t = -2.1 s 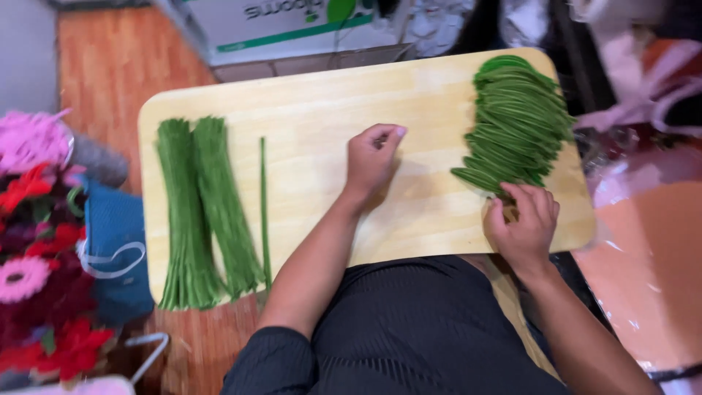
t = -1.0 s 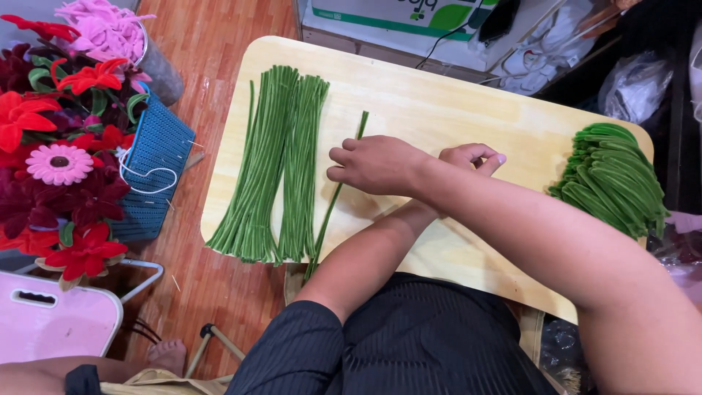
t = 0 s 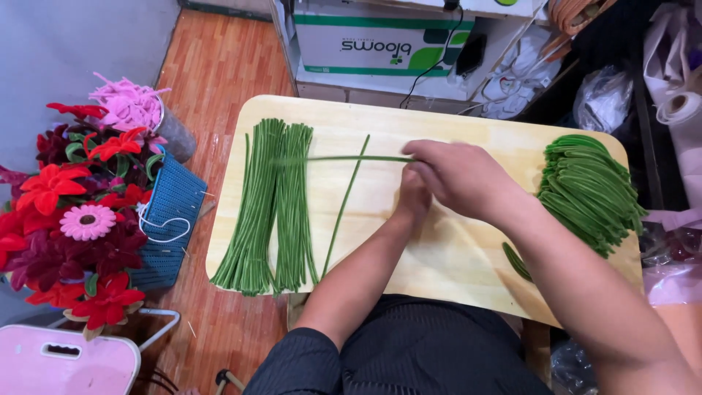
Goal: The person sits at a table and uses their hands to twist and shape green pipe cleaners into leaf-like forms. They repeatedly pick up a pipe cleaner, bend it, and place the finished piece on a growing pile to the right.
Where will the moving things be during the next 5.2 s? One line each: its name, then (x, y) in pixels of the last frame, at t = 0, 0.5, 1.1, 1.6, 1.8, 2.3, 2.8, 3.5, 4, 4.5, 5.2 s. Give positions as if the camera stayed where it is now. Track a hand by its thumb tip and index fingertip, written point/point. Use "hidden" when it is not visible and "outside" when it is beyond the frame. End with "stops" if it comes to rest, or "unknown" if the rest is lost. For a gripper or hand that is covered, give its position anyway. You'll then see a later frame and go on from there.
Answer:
green pipe cleaner: (367, 158) (439, 230) (431, 177) (423, 183) (421, 185) (420, 186) (414, 182) (413, 184) (413, 185) (455, 162) (416, 157)
left hand: (428, 154)/(446, 144) (393, 132)/(410, 131) (425, 145)/(438, 148) (414, 138)/(424, 162) (413, 142)/(417, 165) (401, 138)/(400, 155) (388, 137)/(393, 142) (386, 138)/(390, 143) (381, 140)/(385, 138) (475, 178)/(479, 152) (416, 147)/(414, 158)
right hand: (414, 163)/(407, 153) (452, 244)/(437, 240) (429, 193)/(421, 207) (426, 199)/(424, 211) (426, 199)/(424, 211) (423, 201)/(424, 208) (430, 202)/(432, 190) (425, 205)/(418, 199) (434, 203)/(425, 198) (482, 170)/(479, 165) (386, 170)/(384, 172)

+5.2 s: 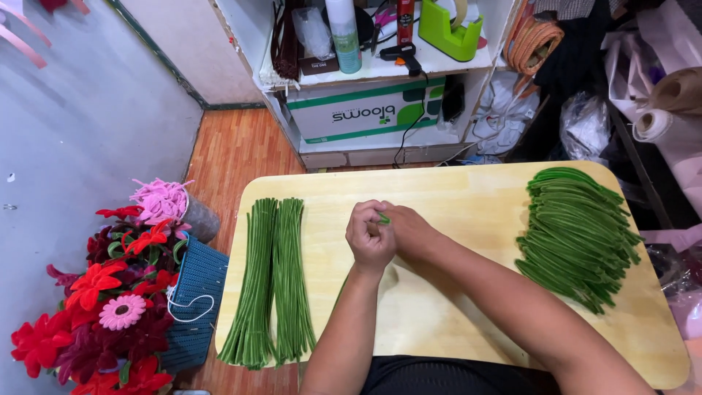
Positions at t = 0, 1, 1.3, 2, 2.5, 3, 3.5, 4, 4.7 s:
green pipe cleaner: (383, 221) (400, 225) (415, 216) (396, 236) (399, 239) (421, 241) (421, 243) (427, 232) (435, 236)
green pipe cleaner: hidden (429, 278) (430, 270) (415, 237) (438, 253) (421, 250) (419, 256) (430, 240) (451, 223)
left hand: (382, 212)/(382, 222) (401, 206)/(400, 201) (415, 215)/(417, 209) (392, 206)/(386, 195) (398, 199)/(408, 200) (429, 216)/(437, 222) (439, 224)/(444, 231) (439, 220)/(447, 218) (453, 234)/(450, 223)
right hand: (370, 231)/(370, 233) (416, 227)/(411, 222) (420, 216)/(419, 212) (442, 257)/(440, 238) (526, 229)/(515, 230) (429, 200)/(425, 189) (425, 199)/(422, 186) (447, 185)/(440, 178) (534, 162)/(520, 155)

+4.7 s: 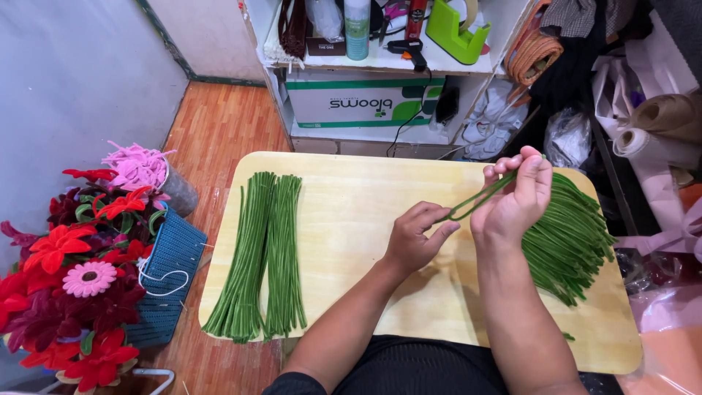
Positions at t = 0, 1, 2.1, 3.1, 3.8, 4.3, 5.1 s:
green pipe cleaner: (437, 222) (427, 223) (437, 235) (439, 222) (447, 228) (452, 254) (440, 216)
green pipe cleaner: (478, 199) (451, 212) (455, 241) (450, 219) (459, 221) (458, 215) (444, 197)
left hand: (455, 221)/(453, 211) (442, 211)/(441, 222) (459, 232)/(460, 229) (449, 219)/(449, 228) (452, 220)/(454, 219) (443, 214)/(446, 207) (454, 230)/(446, 232)
right hand: (540, 158)/(527, 151) (455, 219)/(446, 200) (473, 228)/(461, 231) (462, 224)/(455, 222) (461, 222)/(454, 219) (465, 216)/(460, 214) (460, 225)/(433, 219)

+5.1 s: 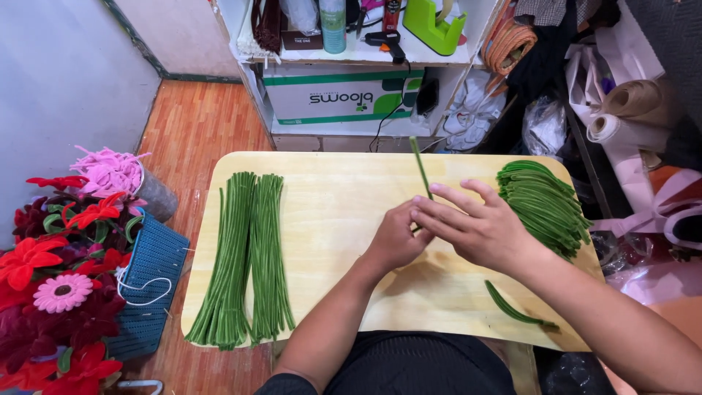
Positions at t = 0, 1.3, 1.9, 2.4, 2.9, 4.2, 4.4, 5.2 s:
green pipe cleaner: (423, 208) (425, 207) (431, 225) (437, 233) (437, 222) (433, 222) (434, 220) (431, 200)
green pipe cleaner: (427, 189) (435, 210) (434, 220) (439, 233) (438, 223) (436, 222) (436, 221) (432, 200)
left hand: (438, 221)/(430, 223) (421, 198)/(423, 189) (418, 202)/(420, 197) (413, 199)/(418, 197) (421, 205)/(422, 195) (405, 197)/(409, 194) (403, 195)/(407, 192) (427, 241)/(450, 193)
right hand: (443, 217)/(416, 212) (434, 203)/(429, 199) (435, 206)/(428, 201) (428, 214)/(422, 209) (437, 218)/(429, 220) (452, 237)/(446, 233) (452, 234)/(450, 240) (448, 220)/(464, 187)

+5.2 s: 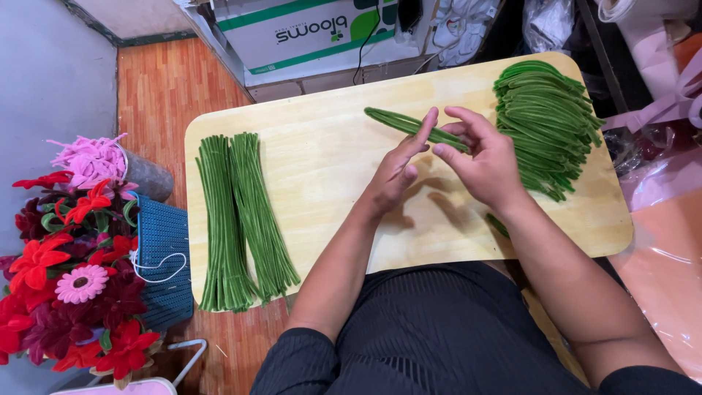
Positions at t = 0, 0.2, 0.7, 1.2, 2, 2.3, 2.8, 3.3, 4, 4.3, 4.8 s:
green pipe cleaner: (415, 127) (413, 126) (405, 122) (418, 151) (424, 148) (424, 150) (418, 161) (377, 174) (379, 176) (371, 187) (414, 191)
green pipe cleaner: (416, 126) (414, 125) (406, 121) (421, 151) (427, 147) (427, 149) (422, 161) (382, 172) (382, 172) (374, 186) (417, 191)
left hand: (412, 174)/(436, 115) (415, 176)/(434, 113) (410, 171)/(427, 107) (424, 152)/(427, 150) (422, 150)/(424, 149) (424, 151)/(425, 149) (425, 163)/(430, 163) (385, 170)/(384, 168) (388, 171)/(389, 174) (384, 174)/(381, 175) (403, 193)/(406, 200)
right hand: (437, 147)/(450, 105) (432, 139)/(435, 126) (434, 130)/(434, 128) (429, 147)/(430, 148) (449, 144)/(447, 140) (448, 153)/(446, 146) (430, 143)/(427, 144) (397, 181)/(402, 182) (392, 171)/(390, 172) (394, 180)/(397, 182) (411, 189)/(405, 188)

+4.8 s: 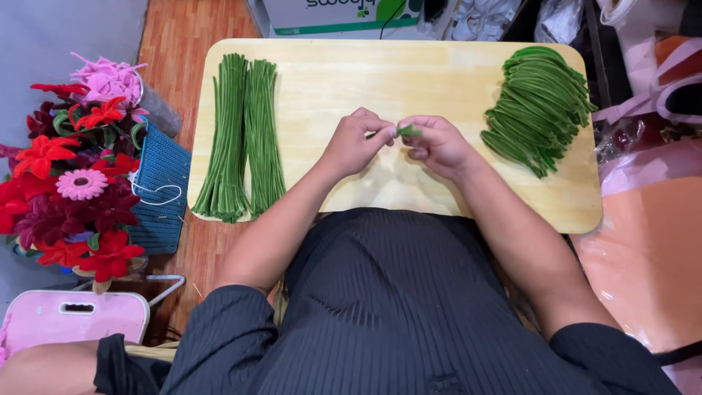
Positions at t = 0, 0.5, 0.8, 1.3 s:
green pipe cleaner: (404, 132) (393, 122) (393, 128) (399, 103)
green pipe cleaner: (407, 132) (397, 118) (396, 125) (400, 103)
left hand: (394, 131)/(396, 139) (396, 123)/(400, 129) (395, 129)/(397, 134) (413, 139)/(415, 124)
right hand: (401, 130)/(397, 129) (403, 118)/(401, 121) (402, 129)/(419, 112) (405, 132)/(400, 143)

